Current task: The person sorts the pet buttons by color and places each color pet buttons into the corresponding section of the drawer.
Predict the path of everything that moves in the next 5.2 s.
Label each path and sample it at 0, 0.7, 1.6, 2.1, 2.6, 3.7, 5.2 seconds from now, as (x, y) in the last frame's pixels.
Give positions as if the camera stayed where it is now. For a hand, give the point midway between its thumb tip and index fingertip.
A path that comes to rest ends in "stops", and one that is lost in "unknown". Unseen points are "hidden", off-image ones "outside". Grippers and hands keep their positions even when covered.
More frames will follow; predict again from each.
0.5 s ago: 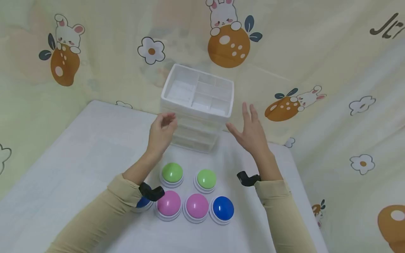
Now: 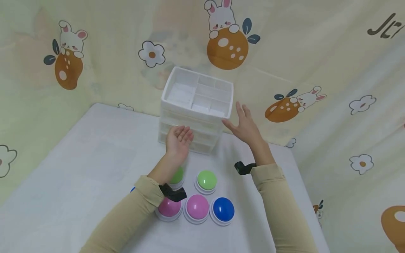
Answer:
clear plastic drawer: (192, 122) (192, 122) (190, 128) (189, 130) (188, 132) (188, 133) (188, 135)
left hand: (189, 126) (185, 124) (183, 129) (182, 132) (182, 134) (181, 137) (179, 147)

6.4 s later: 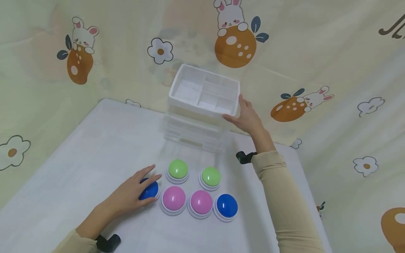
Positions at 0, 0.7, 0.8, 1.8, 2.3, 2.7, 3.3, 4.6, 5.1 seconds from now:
blue pet button: (149, 190) (149, 190) (149, 190) (149, 190) (149, 189) (148, 189) (148, 184) (164, 141) (181, 124)
left hand: (167, 185) (166, 191) (166, 191) (166, 194) unknown

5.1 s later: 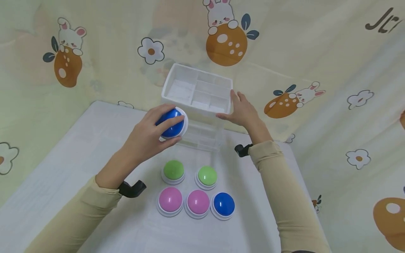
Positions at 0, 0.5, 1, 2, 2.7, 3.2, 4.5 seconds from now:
blue pet button: (172, 124) (175, 113) (175, 113) (177, 117) (179, 121) stops
left hand: (189, 129) (192, 119) (191, 120) (192, 122) (191, 125) (192, 126) (203, 118)

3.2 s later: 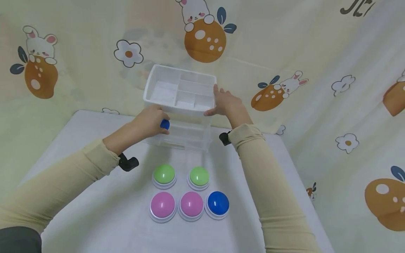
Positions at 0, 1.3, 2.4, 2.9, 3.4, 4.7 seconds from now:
left hand: (176, 127) (185, 118) (241, 197) (239, 206) (236, 209) (234, 211)

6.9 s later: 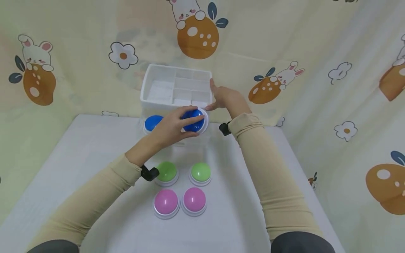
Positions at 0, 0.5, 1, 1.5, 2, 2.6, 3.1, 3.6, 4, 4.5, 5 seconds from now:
blue pet button: (195, 121) (195, 124) (195, 125) (195, 129) (192, 129) (192, 115) stops
clear plastic drawer: (175, 133) (175, 133) (175, 133) (175, 133) (175, 133) (175, 133) (173, 131) (174, 128) (175, 126) (175, 123) (176, 120)
left hand: (207, 127) (208, 127) (207, 130) (205, 133) (205, 129) (146, 114) (153, 122) unknown

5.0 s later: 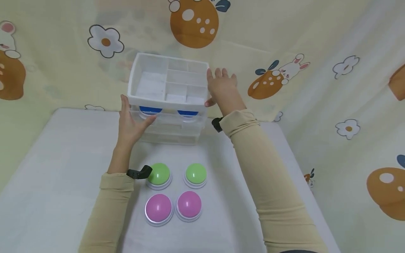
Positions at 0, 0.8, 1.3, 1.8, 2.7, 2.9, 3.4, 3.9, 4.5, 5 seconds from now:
clear plastic drawer: (170, 129) (170, 129) (170, 129) (170, 129) (166, 130) (165, 131) (166, 134) (166, 141) stops
left hand: (148, 105) (148, 103) (136, 126) (163, 133) (165, 133) (164, 135) (166, 139) (167, 145) (167, 149) (164, 159)

